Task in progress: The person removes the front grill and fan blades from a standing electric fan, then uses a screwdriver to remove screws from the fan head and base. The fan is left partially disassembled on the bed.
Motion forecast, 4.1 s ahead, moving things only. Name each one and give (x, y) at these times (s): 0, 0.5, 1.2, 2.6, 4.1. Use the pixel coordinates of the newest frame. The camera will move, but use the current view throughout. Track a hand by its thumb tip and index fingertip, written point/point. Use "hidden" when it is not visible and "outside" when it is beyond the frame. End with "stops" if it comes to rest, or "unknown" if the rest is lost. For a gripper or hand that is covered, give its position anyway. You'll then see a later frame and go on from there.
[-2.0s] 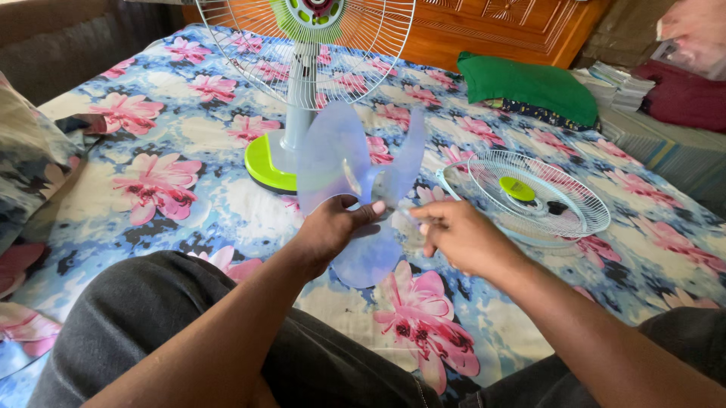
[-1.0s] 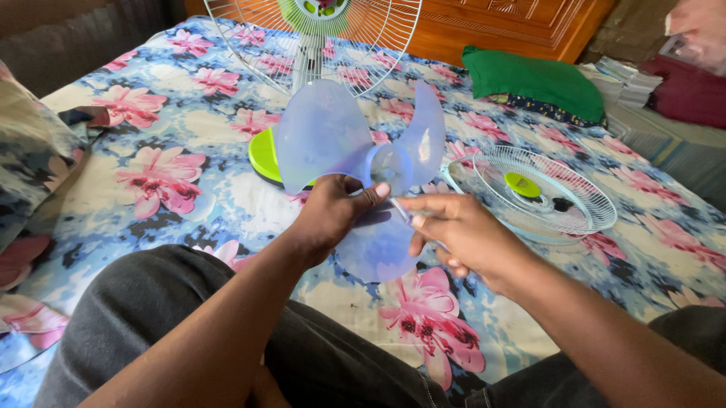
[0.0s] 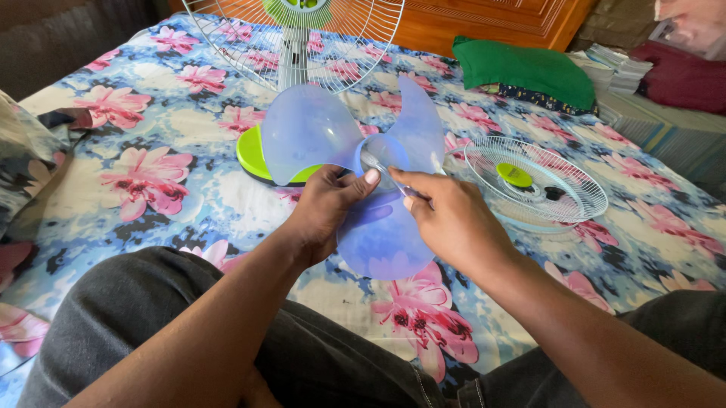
translucent blue fan blade: (380, 162) (373, 167) (377, 175) (371, 155) (379, 177)
clear purple toothbrush: (408, 189) (419, 203) (427, 226) (423, 211) (434, 208)
left hand: (373, 175)/(379, 181) (367, 177)/(381, 175) (364, 172)/(380, 195) (350, 160)/(373, 182) (367, 176)/(374, 197)
right hand: (411, 201)/(397, 173) (422, 193)/(395, 177) (410, 199)/(377, 198) (420, 192)/(386, 191) (429, 209)/(418, 203)

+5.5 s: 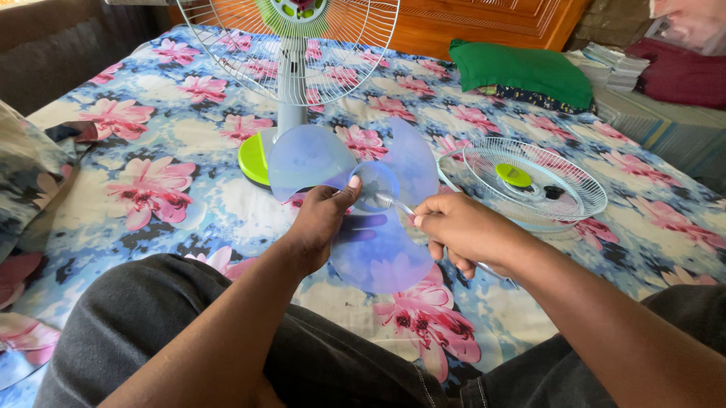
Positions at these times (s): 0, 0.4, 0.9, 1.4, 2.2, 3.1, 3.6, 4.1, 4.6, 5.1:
translucent blue fan blade: (373, 187) (380, 186) (378, 184) (378, 185) (380, 179) (364, 186) (375, 190) (378, 194) (389, 202) (390, 196)
clear purple toothbrush: (427, 224) (430, 221) (428, 225) (434, 237) (444, 226) (442, 194) (432, 207) (434, 202) (438, 201) (443, 198)
left hand: (358, 176)/(373, 193) (362, 183)/(372, 195) (362, 183)/(377, 197) (362, 187)/(377, 206) (365, 178)/(374, 192) (349, 184)/(361, 192) (361, 186)/(367, 195) (364, 192)/(368, 195) (371, 190)/(382, 210) (366, 185)/(384, 203)
right hand: (416, 221)/(411, 228) (419, 223)/(413, 217) (423, 222)/(416, 221) (418, 220)/(396, 238) (429, 217)/(418, 225) (433, 204)/(429, 195) (423, 213)/(424, 199) (423, 205)/(428, 192) (429, 212)/(433, 201) (427, 203)/(431, 203)

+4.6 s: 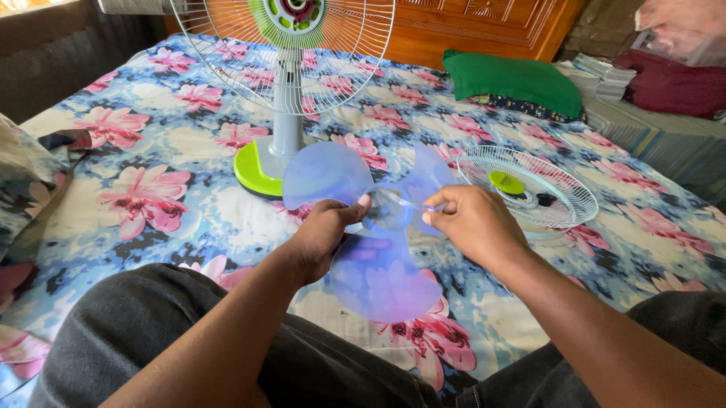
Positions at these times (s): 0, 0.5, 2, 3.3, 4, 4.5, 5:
translucent blue fan blade: (385, 210) (386, 204) (394, 194) (399, 169) (354, 121) (384, 164) (399, 170)
clear purple toothbrush: (433, 209) (439, 206) (461, 244) (418, 192) (454, 187) (414, 205) (397, 209)
left hand: (366, 198)/(378, 218) (362, 193)/(379, 210) (345, 204)/(356, 156) (358, 187)/(379, 173) (301, 161)/(321, 136) (340, 178)/(367, 169) (310, 163)/(375, 177)
right hand: (425, 219)/(428, 209) (423, 210)/(426, 210) (427, 199)/(435, 209) (418, 200)/(415, 180) (456, 190)/(446, 180) (414, 213)/(408, 201) (397, 212)/(393, 198)

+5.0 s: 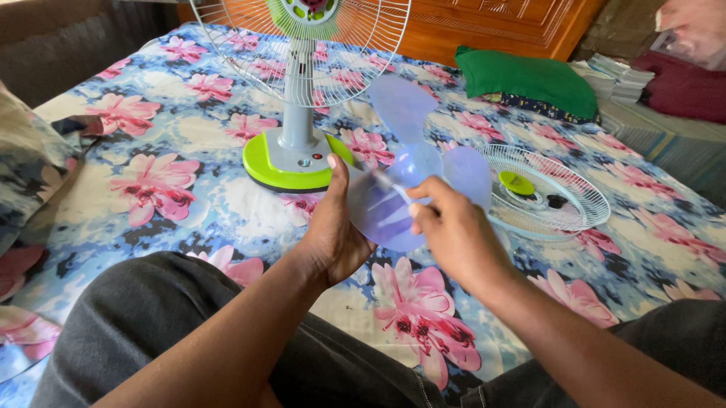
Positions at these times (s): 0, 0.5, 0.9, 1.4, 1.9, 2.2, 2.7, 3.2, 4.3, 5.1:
translucent blue fan blade: (416, 167) (390, 148) (395, 146) (427, 151) (439, 145) (437, 142) (450, 149) (450, 150) (360, 163) (286, 164)
clear purple toothbrush: (413, 205) (409, 209) (409, 214) (451, 211) (457, 205) (455, 205) (466, 206) (466, 206) (454, 177) (398, 241)
left hand: (328, 157)/(391, 173) (298, 152)/(367, 154) (295, 153)/(367, 154) (323, 155)/(386, 164) (328, 146)/(397, 158) (325, 147)/(393, 156) (363, 147)/(410, 157) (360, 146)/(411, 157) (389, 177)/(421, 187) (316, 163)/(348, 151)
right hand: (413, 208)/(409, 194) (413, 219)/(410, 206) (418, 221)/(411, 210) (429, 197)/(440, 202) (435, 192)/(446, 195) (434, 193)/(441, 194) (445, 194)/(441, 201) (446, 195)/(440, 202) (437, 188)/(433, 180) (399, 252)/(376, 232)

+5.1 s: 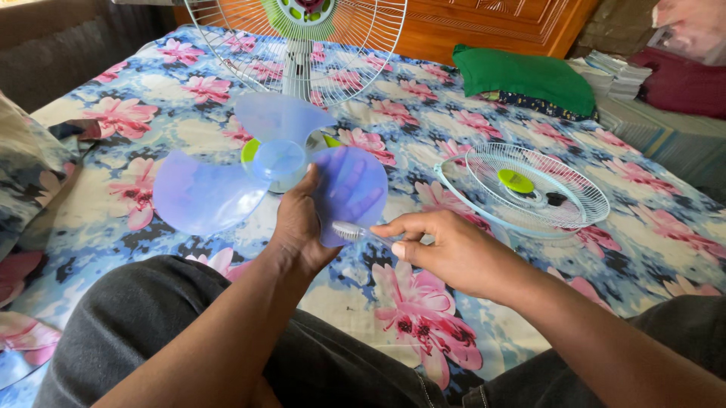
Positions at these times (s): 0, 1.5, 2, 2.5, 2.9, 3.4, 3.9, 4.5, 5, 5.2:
translucent blue fan blade: (280, 164) (289, 170) (288, 172) (315, 148) (320, 145) (356, 154) (357, 162) (349, 176) (372, 167) (370, 163)
clear purple toothbrush: (395, 240) (436, 218) (436, 208) (423, 261) (423, 260) (456, 217) (453, 209) (433, 212) (429, 199) (437, 196)
left hand: (311, 163)/(343, 150) (317, 171)/(344, 166) (315, 166)/(342, 155) (348, 153)/(379, 148) (354, 155)/(384, 149) (387, 180)/(400, 186) (393, 189)/(377, 220) (347, 169)/(361, 186) (371, 161)/(379, 190) (371, 157)/(377, 184)
right hand: (396, 252)/(372, 232) (434, 212)/(420, 195) (430, 205)/(423, 199) (402, 238)/(402, 241) (403, 243)/(400, 243) (435, 202)/(443, 206) (422, 209)/(429, 212) (416, 201)/(418, 222) (431, 196)/(424, 210) (436, 192)/(431, 207)

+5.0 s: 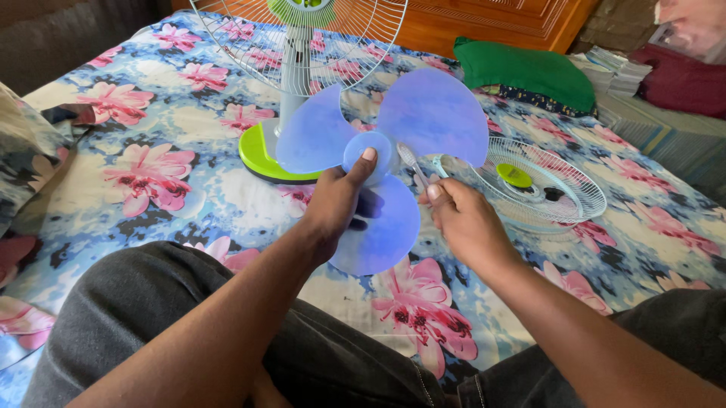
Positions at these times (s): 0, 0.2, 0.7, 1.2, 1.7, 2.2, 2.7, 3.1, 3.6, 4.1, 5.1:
translucent blue fan blade: (370, 156) (369, 152) (369, 177) (397, 196) (397, 195) (407, 199) (407, 201) (408, 201) (404, 201) (404, 202) (388, 197)
clear purple toothbrush: (428, 190) (436, 187) (512, 198) (499, 170) (503, 169) (502, 169) (503, 167) (504, 169) (503, 169) (505, 169) (498, 149)
left hand: (369, 150)/(377, 180) (369, 146)/(375, 174) (368, 170)/(366, 203) (402, 195)/(367, 207) (405, 195)/(368, 197) (415, 202)/(367, 200) (416, 204)/(379, 185) (416, 206)/(376, 187) (414, 204)/(372, 189) (414, 206)/(374, 187) (398, 195)/(365, 215)
right hand: (430, 187)/(422, 202) (435, 183)/(429, 199) (504, 177)/(501, 177) (472, 184)/(479, 181) (477, 183)/(482, 181) (474, 165)/(483, 176) (479, 165)/(484, 174) (475, 167)/(488, 177) (474, 171)/(491, 174) (479, 168)/(491, 176) (485, 160)/(482, 140)

